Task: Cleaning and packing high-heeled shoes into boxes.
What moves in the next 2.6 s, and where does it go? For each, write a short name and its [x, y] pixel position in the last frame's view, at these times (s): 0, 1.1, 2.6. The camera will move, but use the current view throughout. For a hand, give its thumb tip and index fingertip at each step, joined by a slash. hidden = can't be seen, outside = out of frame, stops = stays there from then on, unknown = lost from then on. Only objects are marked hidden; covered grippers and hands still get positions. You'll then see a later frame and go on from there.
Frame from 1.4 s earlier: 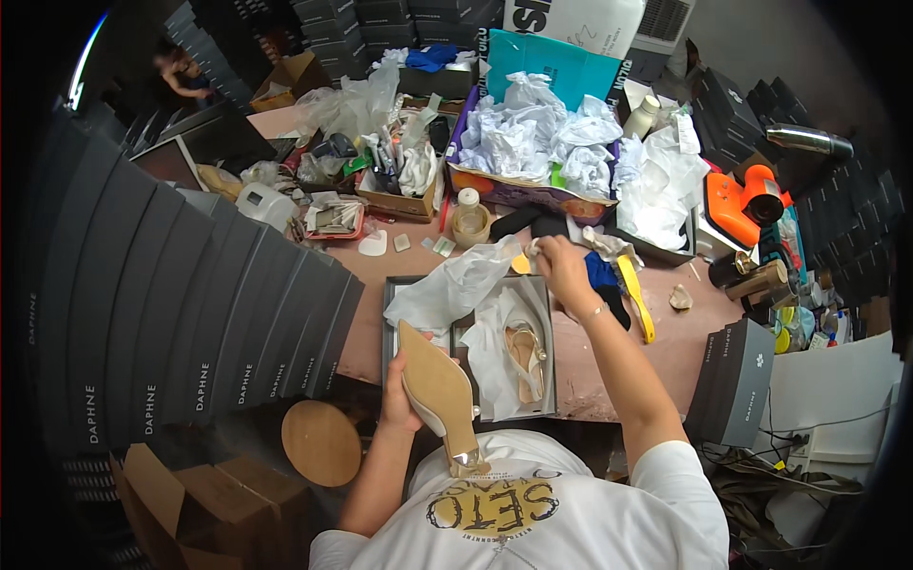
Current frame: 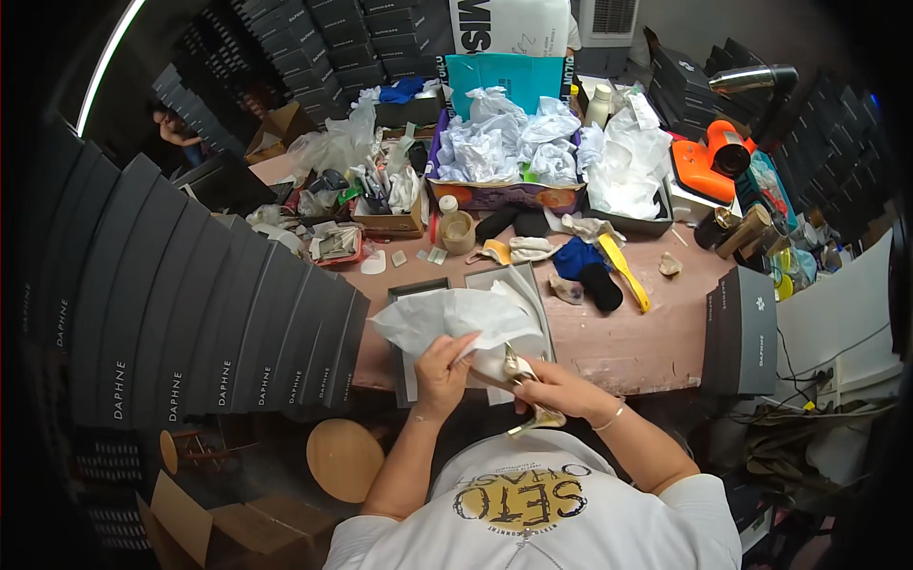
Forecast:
white high-heeled shoe with tan sole: [511, 376] [465, 387] [598, 330]
white translucent shoe bag: [449, 319] [440, 383] [493, 332]
left hand: [472, 349]/[472, 334] [491, 451]/[505, 434] [452, 306]/[458, 314]
right hand: [520, 385]/[503, 376] [460, 367]/[441, 357] [618, 365]/[618, 345]

